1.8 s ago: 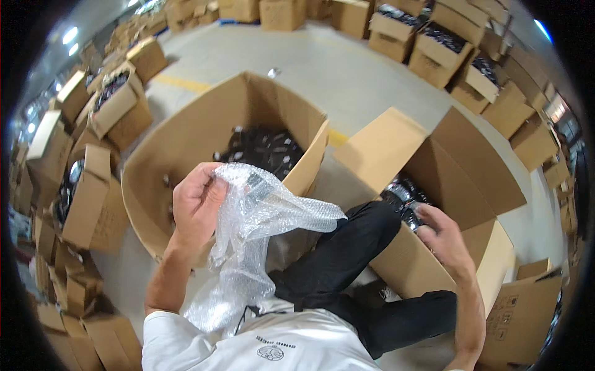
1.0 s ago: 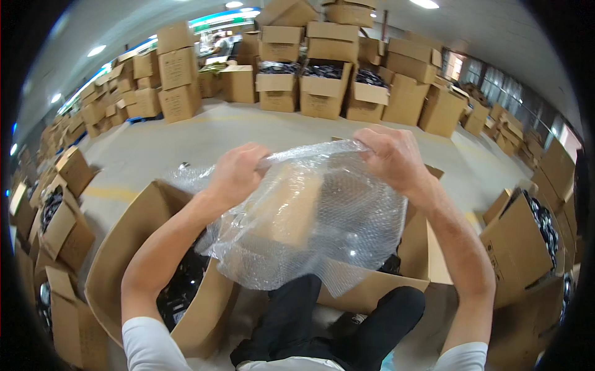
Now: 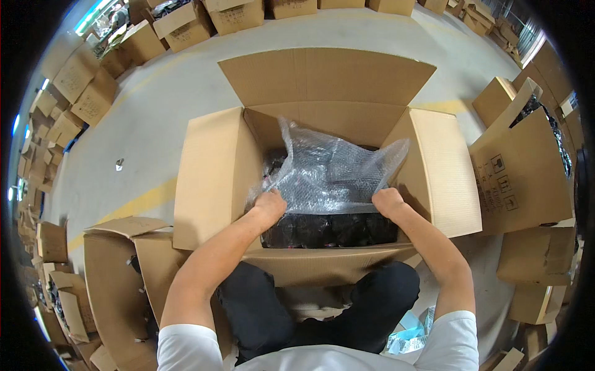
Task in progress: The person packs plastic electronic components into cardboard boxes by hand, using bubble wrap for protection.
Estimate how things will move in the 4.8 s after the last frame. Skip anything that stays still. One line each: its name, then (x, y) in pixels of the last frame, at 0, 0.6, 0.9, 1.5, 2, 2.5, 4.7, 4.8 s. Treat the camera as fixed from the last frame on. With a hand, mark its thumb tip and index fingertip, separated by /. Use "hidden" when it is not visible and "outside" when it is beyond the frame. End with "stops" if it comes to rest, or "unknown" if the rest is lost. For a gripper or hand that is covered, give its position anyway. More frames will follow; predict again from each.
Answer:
clear bubble wrap sheet: (330, 176) (317, 188) (332, 193) stops
left hand: (270, 208)/(270, 205) (253, 248)/(254, 244) (292, 208)/(288, 201) (151, 278)/(151, 282) (148, 268)/(148, 266) (204, 251)/(193, 235) (198, 293)/(198, 286) (181, 290)/(182, 284)
right hand: (380, 202)/(381, 203) (361, 225)/(357, 220) (387, 225)/(387, 217) (389, 216)/(393, 214) (393, 214)/(398, 209) (395, 200)/(399, 195) (376, 224)/(381, 219) (371, 224)/(375, 218)

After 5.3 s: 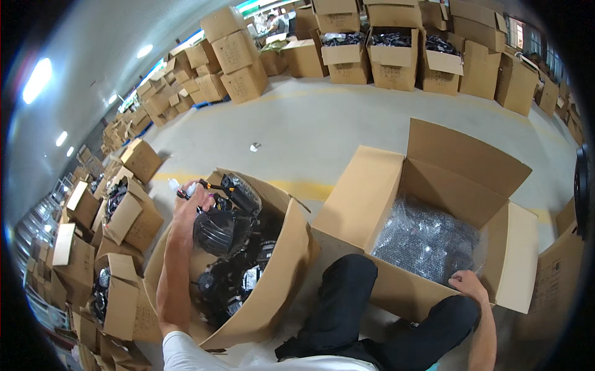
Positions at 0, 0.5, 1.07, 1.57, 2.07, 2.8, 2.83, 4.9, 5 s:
black plastic wired component: (242, 195) (416, 188) (443, 212) (403, 213) (420, 190) stops
black plastic wired component: (221, 232) (384, 224) (431, 236) (432, 191) (421, 196) (435, 213) (434, 215) (426, 184) (426, 184)
black plastic wired component: hidden hidden hidden (424, 197) (413, 189) (424, 214) (425, 211) (442, 189) (442, 189)
black plastic wired component: hidden hidden hidden hidden hidden (421, 238) (422, 235) (454, 232) (480, 231)
left hand: (202, 185)/(205, 181) (380, 174)/(382, 168) (420, 228)/(418, 234) (400, 199)/(403, 211) (391, 183)/(398, 191) (422, 226)/(419, 229) (421, 225)/(419, 228) (446, 286)/(459, 268) (442, 279)/(453, 267)
right hand: (452, 281)/(454, 279) (434, 198)/(411, 216) (454, 205)/(450, 205) (409, 216)/(411, 219) (431, 219)/(402, 239) (438, 216)/(438, 218) (438, 218)/(440, 220) (498, 241)/(503, 238) (492, 236)/(496, 235)

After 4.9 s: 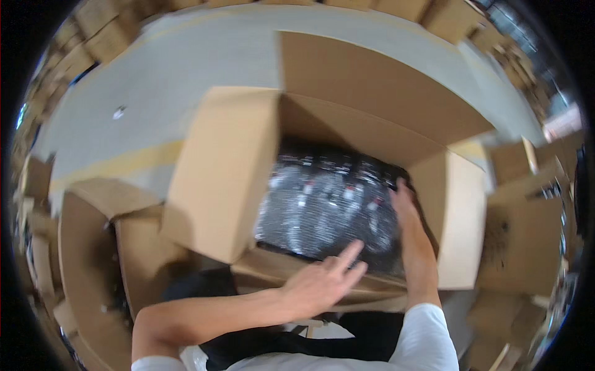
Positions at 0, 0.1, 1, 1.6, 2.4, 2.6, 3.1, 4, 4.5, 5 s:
black plastic wired component: (397, 178) (433, 181) hidden hidden hidden hidden hidden hidden (422, 195) (422, 195)
black plastic wired component: hidden hidden hidden hidden hidden hidden hidden outside (324, 201) (298, 206)
black plastic wired component: hidden hidden hidden hidden (173, 264) (170, 263) (139, 261) (155, 147) (217, 147) (238, 165)
left hand: (376, 310)/(398, 287) (370, 300)/(389, 283) (155, 237)/(146, 226) (191, 265)/(165, 249) (203, 274)/(197, 259) (196, 268)/(191, 257) (151, 271)/(145, 260) (123, 150)/(166, 113) (207, 133)/(219, 127) (220, 140)/(245, 142)
right hand: (456, 199)/(463, 195) (449, 191)/(453, 189) (348, 264)/(349, 264) (354, 262)/(357, 264) (342, 254)/(351, 248) (352, 249)/(359, 243) (361, 247)/(359, 237) (347, 222)/(347, 184) (344, 193)/(342, 195) (334, 183)/(341, 198)

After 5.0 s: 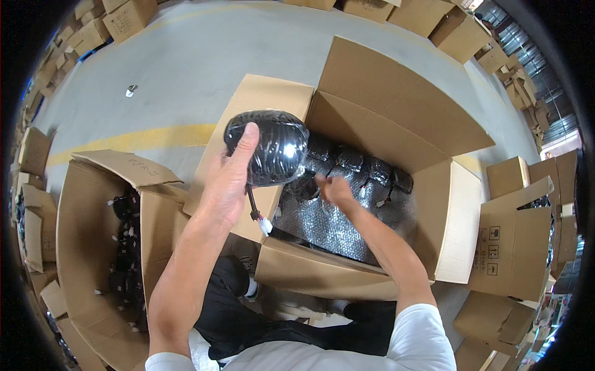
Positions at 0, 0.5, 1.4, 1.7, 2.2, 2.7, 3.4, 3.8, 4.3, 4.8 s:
black plastic wired component: (267, 147) (335, 192) (333, 198) stops
black plastic wired component: hidden hidden hidden hidden hidden hidden (95, 208) (158, 147) (446, 133) (358, 203)
black plastic wired component: hidden hidden hidden hidden hidden hidden (101, 253) (161, 255) (352, 222) (309, 183)
black plastic wired component: hidden hidden hidden hidden hidden hidden hidden (134, 275) (299, 250) (299, 215)
left hand: (252, 124)/(263, 130) (305, 158)/(287, 156) (93, 212)/(95, 216) (134, 227)/(127, 217) (129, 201)/(131, 186) (124, 223)/(128, 209) (82, 225)/(83, 224) (98, 179)/(111, 178) (333, 228)/(339, 202) (295, 176)/(294, 166)
right hand: (319, 175)/(323, 189) (342, 183)/(335, 182) (298, 261)/(297, 242) (305, 262)/(306, 243) (303, 267)/(302, 248) (306, 267)/(307, 248) (295, 261)/(300, 243) (250, 196)/(246, 101) (466, 133)/(443, 123) (367, 200)/(368, 205)

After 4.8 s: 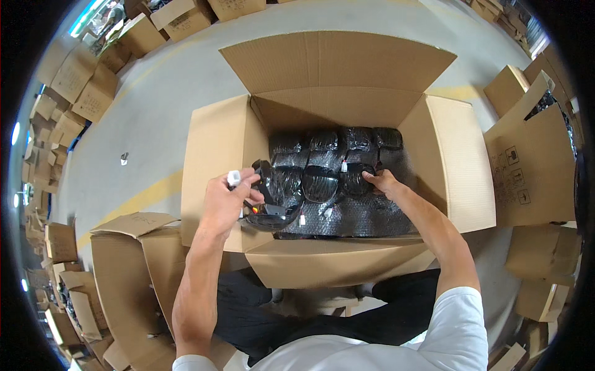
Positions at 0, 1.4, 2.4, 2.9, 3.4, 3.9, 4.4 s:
black plastic wired component: (265, 184) (395, 181) (389, 186) (384, 189) (384, 189) (384, 189) hidden
black plastic wired component: (271, 215) (279, 204) (323, 191) (305, 216) (272, 254) outside hidden
left hand: (251, 183)/(253, 173) (266, 178)/(270, 178) (186, 168)/(192, 162) (202, 168)/(207, 158) (206, 181)/(202, 170) (135, 234)/(138, 220) (152, 295)/(156, 295)
right hand: (364, 173)/(369, 178) (395, 181)/(403, 174) (312, 183)/(315, 170) (294, 223)/(303, 204) (182, 312)/(161, 264) unknown

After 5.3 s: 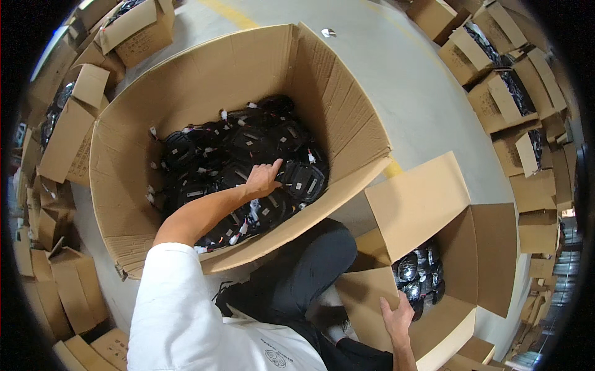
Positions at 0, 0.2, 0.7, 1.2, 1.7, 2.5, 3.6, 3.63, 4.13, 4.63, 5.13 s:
black plastic wired component: hidden hidden hidden hidden hidden (483, 251) (383, 284) (381, 282) (408, 291) stops
black plastic wired component: (302, 180) (302, 180) (302, 180) (302, 180) (296, 166) (451, 329) (476, 280) (475, 279) (465, 278) (462, 300) (387, 304)
left hand: (280, 186)/(279, 164) (286, 194)/(286, 174) (265, 183)/(268, 179) (278, 178)/(276, 172) (264, 169)/(262, 161) (466, 248)/(453, 238) (471, 254)/(469, 251) (472, 252)/(469, 249) (473, 253)/(468, 251) (465, 260)/(459, 260) (472, 269)/(468, 270)
right hand: (383, 301)/(395, 292) (382, 301)/(397, 293) (381, 299)/(398, 290) (382, 298)/(398, 290) (379, 298)/(396, 291) (477, 281)/(500, 234) (395, 286)/(389, 285) (390, 287)/(386, 287) (450, 290)/(468, 273) (475, 307)/(469, 306) (398, 308)/(399, 310)

